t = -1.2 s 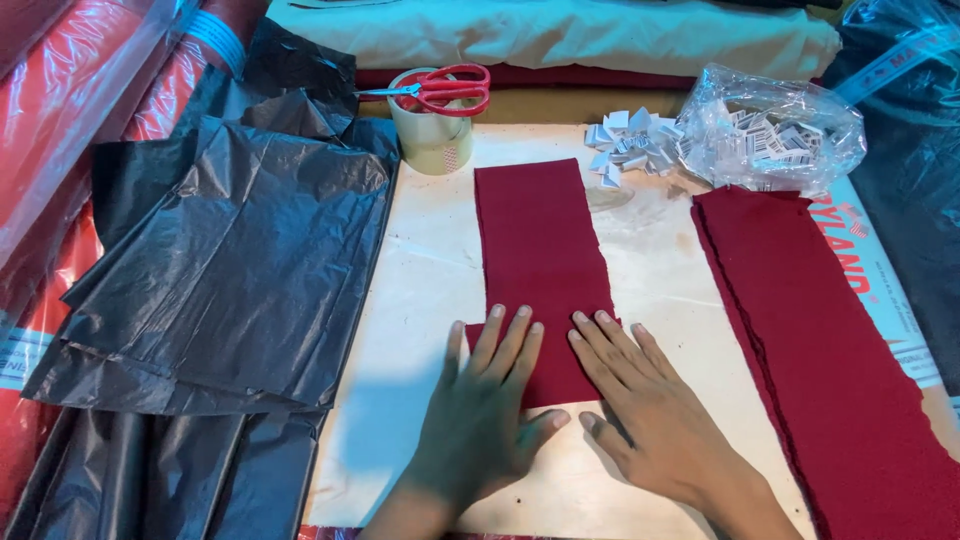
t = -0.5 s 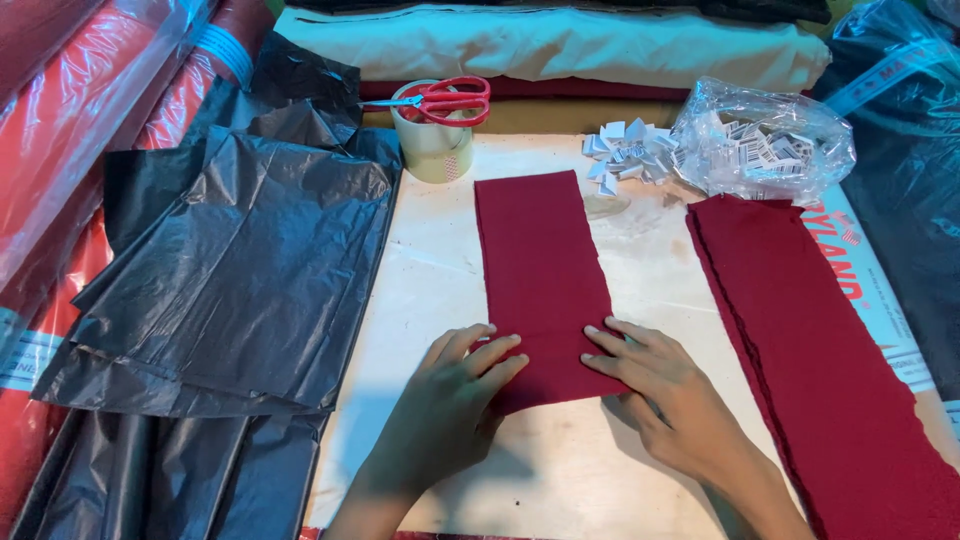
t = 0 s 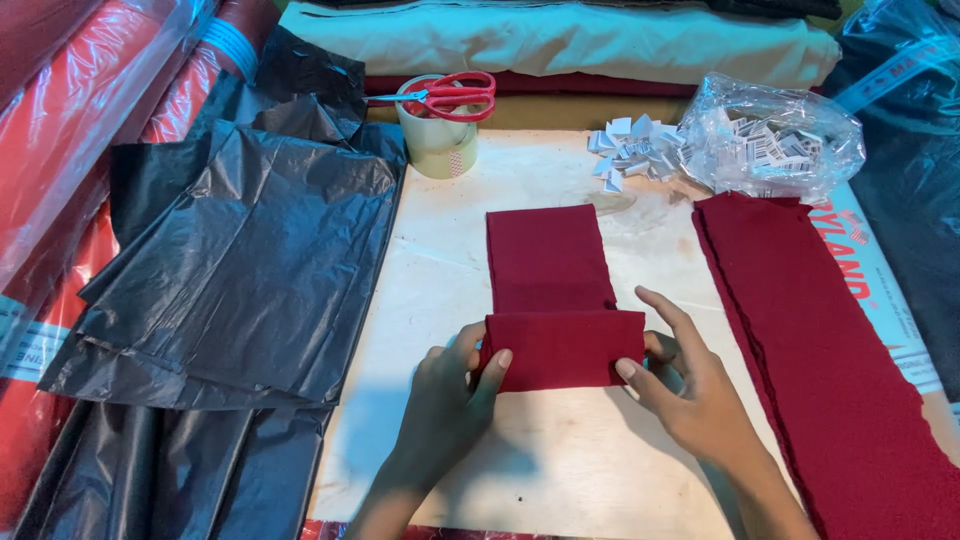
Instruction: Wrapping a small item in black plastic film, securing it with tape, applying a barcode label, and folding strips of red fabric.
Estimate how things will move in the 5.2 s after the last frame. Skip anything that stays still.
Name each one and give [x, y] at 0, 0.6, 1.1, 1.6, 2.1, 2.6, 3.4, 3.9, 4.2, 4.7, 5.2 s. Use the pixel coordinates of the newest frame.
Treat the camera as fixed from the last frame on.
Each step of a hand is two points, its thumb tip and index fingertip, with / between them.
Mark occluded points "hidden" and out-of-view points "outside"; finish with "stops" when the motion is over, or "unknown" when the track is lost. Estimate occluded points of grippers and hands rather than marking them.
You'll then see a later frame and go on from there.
red fabric strip: [558, 312] [549, 299] [549, 300] [552, 295] [556, 307] [548, 295] [546, 293] [554, 322] [546, 309] stops
left hand: [503, 351]/[506, 341] [523, 373]/[531, 316] [561, 387]/[561, 324] [561, 375]/[552, 320] [524, 346]/[516, 312] [540, 327]/[530, 273] [548, 351]/[543, 291] [526, 343]/[518, 288] [522, 310]/[505, 261] [558, 361]/[546, 295] [514, 361]/[489, 285]
right hand: [624, 360]/[632, 294] [593, 367]/[593, 315] [566, 396]/[569, 324] [595, 384]/[571, 321] [604, 335]/[612, 290] [569, 340]/[563, 288] [561, 360]/[558, 289] [594, 326]/[607, 278] [582, 315]/[606, 261] [570, 339]/[565, 283] [554, 366]/[559, 291]

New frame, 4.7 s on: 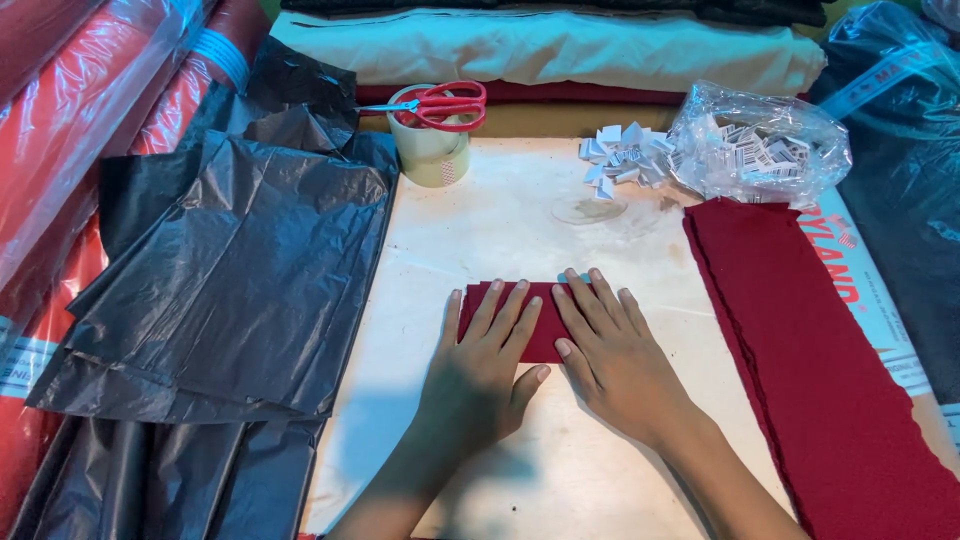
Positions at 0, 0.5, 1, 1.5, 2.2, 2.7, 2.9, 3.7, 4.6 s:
red fabric strip: [534, 321] [538, 321] [558, 316] [640, 271] [673, 256] [671, 249] [663, 249] stops
red-handled scissors: [432, 106] [432, 106] [432, 106] [432, 106] [432, 106] [432, 106] [432, 106] [432, 106] [563, 179]
clear tape roll: [429, 123] [429, 123] [429, 123] [429, 123] [429, 123] [429, 123] [429, 123] [429, 123] [473, 160]
left hand: [549, 366]/[537, 300] [505, 366]/[480, 290] [539, 334]/[537, 300] [646, 294]/[615, 250] [645, 247]/[631, 218] [641, 265]/[643, 250] [636, 267]/[641, 253] [441, 185]/[417, 147] [483, 192]/[465, 171]
right hand: [561, 344]/[556, 288] [545, 371]/[550, 296] [588, 335]/[579, 301] [625, 319]/[649, 274] [665, 290]/[675, 266] [657, 297]/[653, 270] [654, 297]/[651, 270] [547, 257]/[539, 230] [564, 215]/[575, 212]

